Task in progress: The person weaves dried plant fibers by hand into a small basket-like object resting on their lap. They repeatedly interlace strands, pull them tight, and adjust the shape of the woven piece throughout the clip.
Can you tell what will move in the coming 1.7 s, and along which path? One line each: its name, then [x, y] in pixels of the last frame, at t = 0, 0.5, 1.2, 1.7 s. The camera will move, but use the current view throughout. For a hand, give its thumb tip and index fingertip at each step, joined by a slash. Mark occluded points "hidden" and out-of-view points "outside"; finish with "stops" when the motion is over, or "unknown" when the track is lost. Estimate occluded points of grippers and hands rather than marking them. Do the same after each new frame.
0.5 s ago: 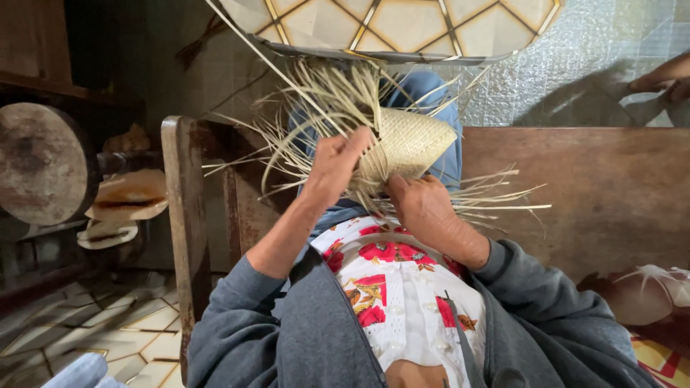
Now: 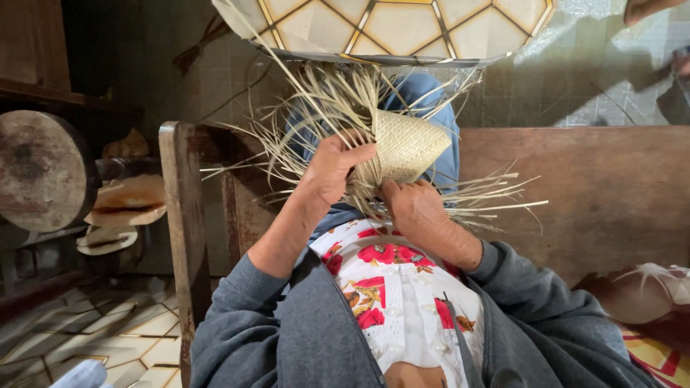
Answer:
left hand: [377, 144]/[368, 156] [380, 142]/[368, 135] [370, 140]/[362, 146] [329, 147]/[339, 160]
right hand: [388, 198]/[391, 198] [379, 142]/[370, 134] [321, 237]/[309, 231] [374, 164]/[389, 174]

